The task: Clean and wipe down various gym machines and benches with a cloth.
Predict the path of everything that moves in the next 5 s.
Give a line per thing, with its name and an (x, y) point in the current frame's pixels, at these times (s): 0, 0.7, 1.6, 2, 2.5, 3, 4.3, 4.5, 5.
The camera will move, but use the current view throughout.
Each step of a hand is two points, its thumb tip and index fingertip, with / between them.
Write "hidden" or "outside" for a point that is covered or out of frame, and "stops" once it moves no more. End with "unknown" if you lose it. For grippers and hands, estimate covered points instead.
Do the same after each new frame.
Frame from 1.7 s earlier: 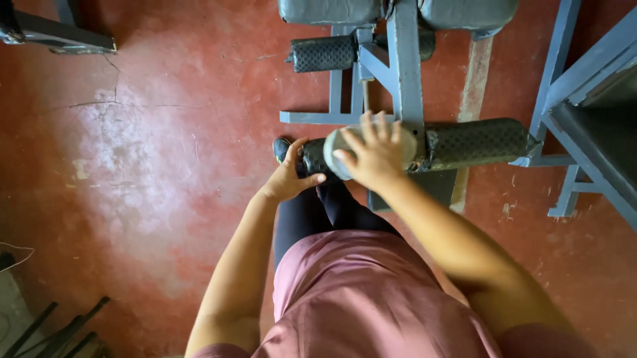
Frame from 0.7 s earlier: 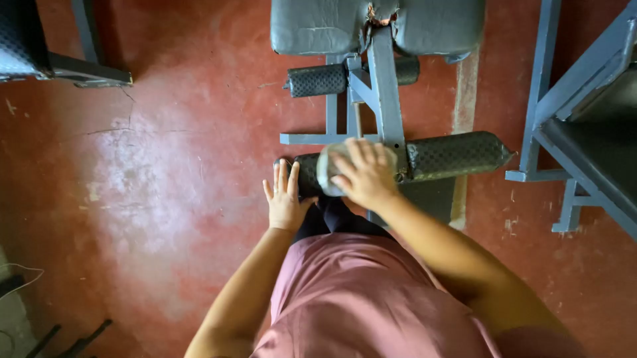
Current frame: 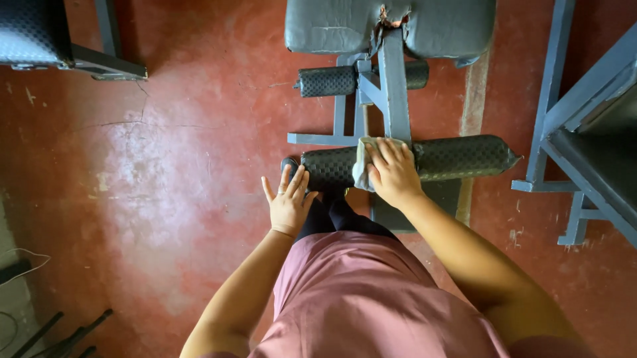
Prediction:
light grey cleaning cloth: (376, 162) (374, 155) (391, 143) (371, 145) (403, 137) (410, 140) (442, 122) (475, 127) (451, 134)
left hand: (319, 192)/(308, 171) (327, 188)/(327, 162) (321, 196)/(335, 174) (328, 203)/(334, 183) (359, 182)/(362, 153) (348, 179)/(351, 133) (403, 156)/(402, 108) (403, 157)/(400, 105) (395, 158)/(394, 108)
right hand: (364, 165)/(365, 144) (358, 153)/(361, 140) (372, 134)/(375, 132) (352, 135)/(355, 133) (402, 131)/(401, 133) (405, 142)/(402, 136) (419, 121)/(428, 103) (455, 116)/(463, 110) (445, 114)/(446, 125)

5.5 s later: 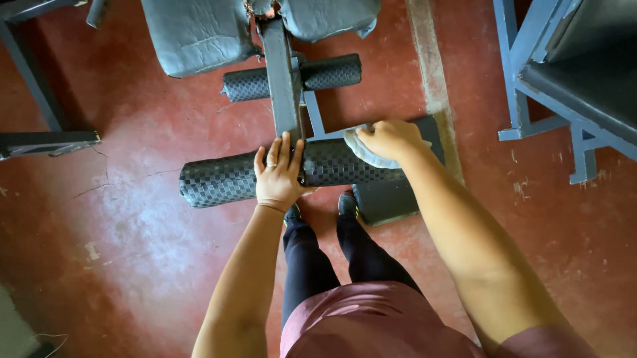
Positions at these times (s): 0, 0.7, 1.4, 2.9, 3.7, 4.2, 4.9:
light grey cleaning cloth: (373, 149) (322, 185) (303, 185) (313, 173) (329, 228) (338, 152) (326, 203)
leg machine lever with black padded rollers: (292, 167) (292, 167) (292, 167) (292, 167) (283, 200) (294, 196) (273, 185)
left hand: (316, 189)/(300, 140) (263, 212)/(256, 154) (293, 181)/(270, 148) (276, 184)/(267, 170) (234, 217)/(243, 208) (243, 208)/(253, 198) (238, 205)/(251, 192)
right hand: (355, 132)/(373, 140) (304, 167)/(322, 176) (296, 174)/(303, 169) (302, 169)/(306, 164) (329, 203)/(319, 212) (351, 189)/(340, 196) (357, 179)/(343, 179)

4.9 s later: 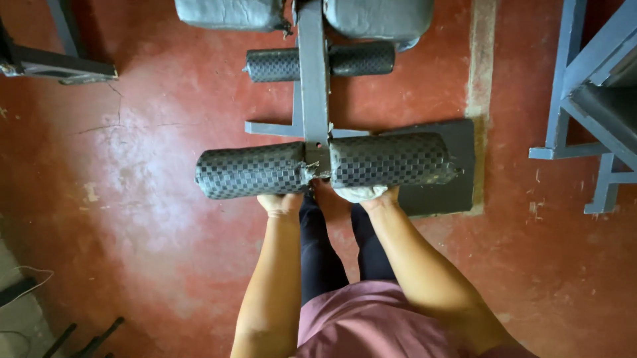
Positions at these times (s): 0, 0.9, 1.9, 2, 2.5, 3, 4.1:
light grey cleaning cloth: (361, 192) (343, 170) (351, 67) (353, 73) (332, 86) (339, 88) (345, 70)
leg machine lever with black padded rollers: (317, 165) (302, 180) (332, 98) stops
left hand: (265, 178)/(279, 167) (293, 148)/(285, 137) (319, 53)/(310, 68) (318, 44)/(313, 64) (313, 35)/(309, 55) (337, 37)/(324, 50) (355, 32)/(333, 39)
right hand: (400, 173)/(383, 170) (316, 184)/(323, 153) (350, 44)/(340, 65) (347, 56)/(353, 76) (293, 80)/(316, 89) (304, 98)/(324, 99) (314, 83)/(336, 78)

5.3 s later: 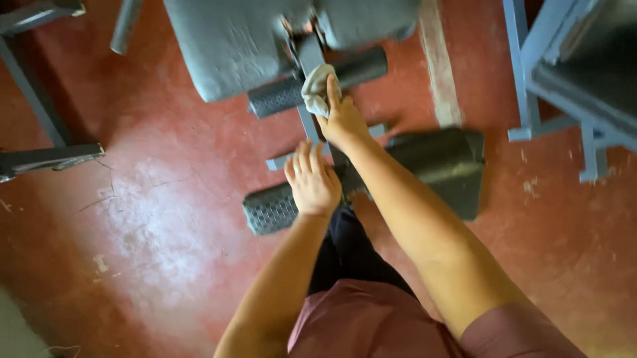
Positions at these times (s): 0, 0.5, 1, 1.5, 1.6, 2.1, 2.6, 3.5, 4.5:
light grey cleaning cloth: (318, 89) (347, 131) (379, 117) (382, 141) (385, 164) (438, 214) (464, 199) (468, 203) hidden
worn black square cushion pad: (440, 179) (440, 179) (440, 179) (440, 179) (440, 179) (440, 179) (433, 167) (453, 160) outside
left hand: (326, 164)/(321, 143) (328, 133)/(320, 111) (324, 128)/(320, 110) (325, 118)/(321, 99) (325, 127)/(326, 108) (414, 232)/(409, 224) (397, 214)/(383, 211) (457, 199)/(435, 187) unknown
right hand: (318, 118)/(332, 83) (376, 142)/(358, 110) (354, 119)/(363, 108) (367, 166)/(371, 138) (382, 185)/(384, 160) (439, 201)/(438, 213) (460, 202)/(463, 200) (464, 208)/(458, 213) unknown

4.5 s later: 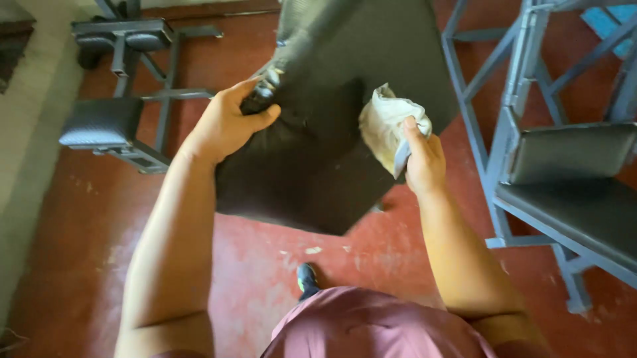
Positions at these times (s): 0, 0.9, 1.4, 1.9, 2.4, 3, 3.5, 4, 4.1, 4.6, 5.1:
light grey cleaning cloth: (393, 129) (337, 131) (285, 117) (258, 104) (274, 107) (279, 126) (320, 88) (314, 104) (332, 90) (330, 137) (312, 138)
worn black square cushion pad: (333, 114) (310, 136) (310, 133) (315, 133) (310, 131) (312, 133) (309, 128) (297, 135) (296, 135) (297, 132) (303, 138)
left hand: (285, 119)/(275, 89) (298, 187)/(282, 160) (300, 170)/(287, 148) (304, 169)/(290, 149) (297, 164)/(288, 146) (301, 168)/(288, 150) (302, 164)/(287, 146) (313, 171)/(304, 146) (313, 170)/(304, 146) (313, 169)/(303, 144) (291, 161)/(282, 149)
right hand: (407, 117)/(395, 144) (326, 140)/(325, 129) (284, 128)/(277, 118) (258, 117)/(253, 110) (270, 121)/(265, 109) (272, 140)/(267, 132) (310, 96)/(307, 84) (308, 113)/(307, 104) (323, 101)/(324, 91) (322, 147)/(320, 138) (308, 152)/(302, 141)

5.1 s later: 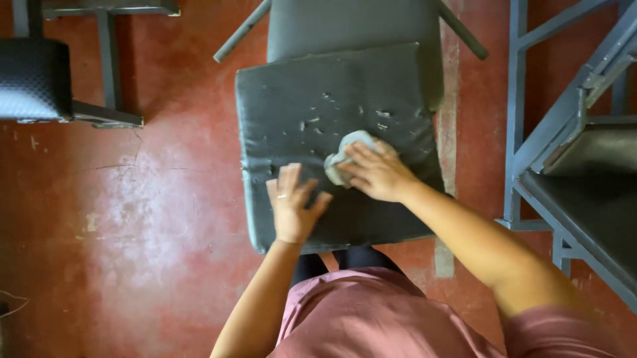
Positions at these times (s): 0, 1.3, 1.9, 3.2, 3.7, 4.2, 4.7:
light grey cleaning cloth: (355, 157) (292, 228) (346, 209) (362, 190) (372, 187) (385, 191) (380, 197)
worn black square cushion pad: (338, 149) (358, 145) (341, 144) (339, 155) (337, 156) (334, 155) (334, 149)
left hand: (327, 196)/(312, 178) (276, 179)/(276, 164) (286, 178)/(266, 162) (351, 245)/(325, 191) (357, 244)/(330, 184) (356, 240)/(329, 182) (355, 235)/(326, 177)
right hand: (349, 178)/(340, 161) (286, 244)/(278, 221) (328, 215)/(329, 203) (342, 207)/(338, 188) (351, 198)/(350, 177) (369, 196)/(370, 177) (363, 206)/(363, 184)

